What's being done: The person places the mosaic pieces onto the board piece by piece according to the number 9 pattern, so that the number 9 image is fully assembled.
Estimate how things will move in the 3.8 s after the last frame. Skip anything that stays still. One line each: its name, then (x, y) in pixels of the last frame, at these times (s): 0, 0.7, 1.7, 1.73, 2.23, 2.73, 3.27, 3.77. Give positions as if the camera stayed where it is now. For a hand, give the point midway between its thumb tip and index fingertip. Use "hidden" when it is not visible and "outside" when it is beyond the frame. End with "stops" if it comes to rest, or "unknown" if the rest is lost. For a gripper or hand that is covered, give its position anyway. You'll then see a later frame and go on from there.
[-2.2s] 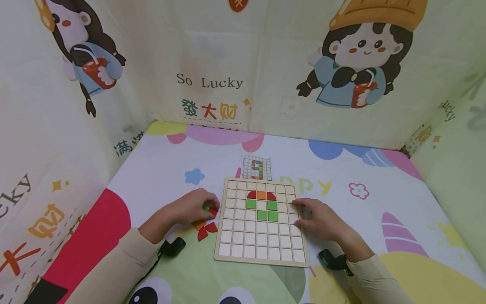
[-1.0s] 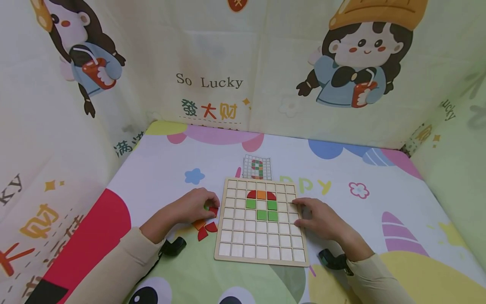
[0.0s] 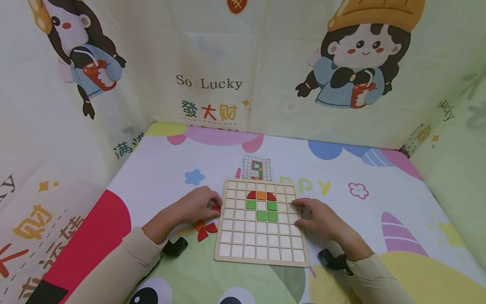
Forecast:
red quarter-circle mosaic piece: (216, 209) (229, 208) (245, 210) (246, 210) (247, 213) stops
left hand: (219, 214) (231, 213) (249, 215) stops

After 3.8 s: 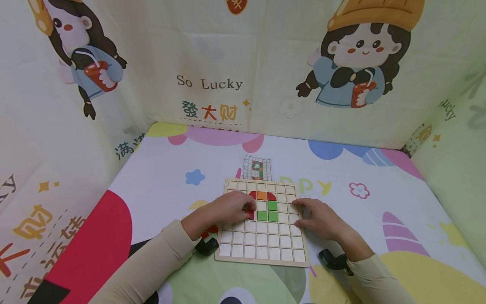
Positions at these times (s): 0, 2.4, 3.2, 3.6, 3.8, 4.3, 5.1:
left hand: (252, 216) (253, 219) (254, 214) (243, 209) (238, 207) (226, 205) (213, 209)

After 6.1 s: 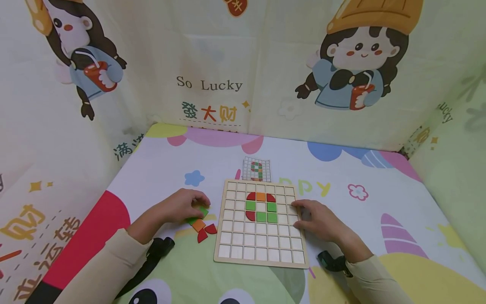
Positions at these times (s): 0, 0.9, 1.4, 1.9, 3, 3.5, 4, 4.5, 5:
green square mosaic piece: (203, 211) (204, 208) (203, 209) (204, 208) (219, 204) (231, 204) (242, 209) (255, 214) (265, 219)
left hand: (205, 213) (206, 212) (204, 212) (204, 210) (219, 205) (232, 206) (242, 211) (256, 217) (266, 223)

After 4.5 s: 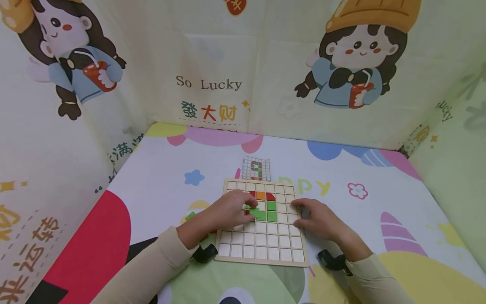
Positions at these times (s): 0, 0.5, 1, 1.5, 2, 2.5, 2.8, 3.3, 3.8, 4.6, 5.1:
green square mosaic piece: (254, 213) (264, 217) (267, 222) (268, 226) (268, 227) (269, 227) (269, 227) stops
left hand: (256, 215) (265, 221) (269, 225) (271, 229) stops

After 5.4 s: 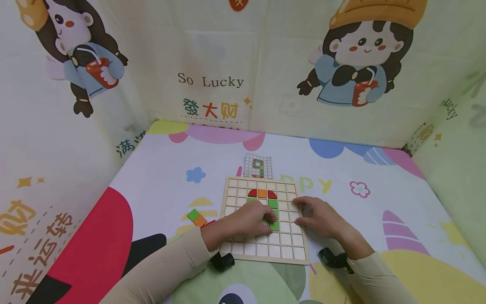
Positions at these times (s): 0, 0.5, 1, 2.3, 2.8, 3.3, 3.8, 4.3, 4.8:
left hand: (273, 230) (275, 232) (266, 220) (213, 205) (201, 211) (195, 221) (195, 234) (199, 227) (195, 215)

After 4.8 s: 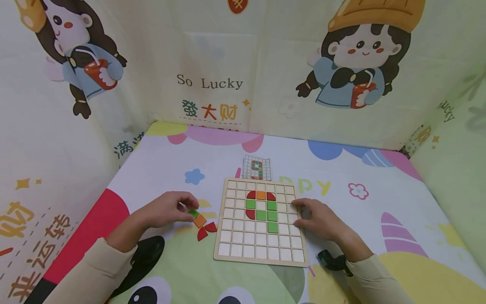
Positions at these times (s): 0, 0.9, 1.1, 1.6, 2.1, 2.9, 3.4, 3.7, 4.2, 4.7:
green square mosaic piece: (194, 214) (194, 213) (193, 213) (195, 209) (196, 207) (229, 211) (252, 216) (260, 220) (266, 224) (270, 230)
left hand: (194, 217) (191, 214) (191, 212) (192, 210) (194, 209) (227, 214) (251, 219) (259, 223) (265, 227) (271, 233)

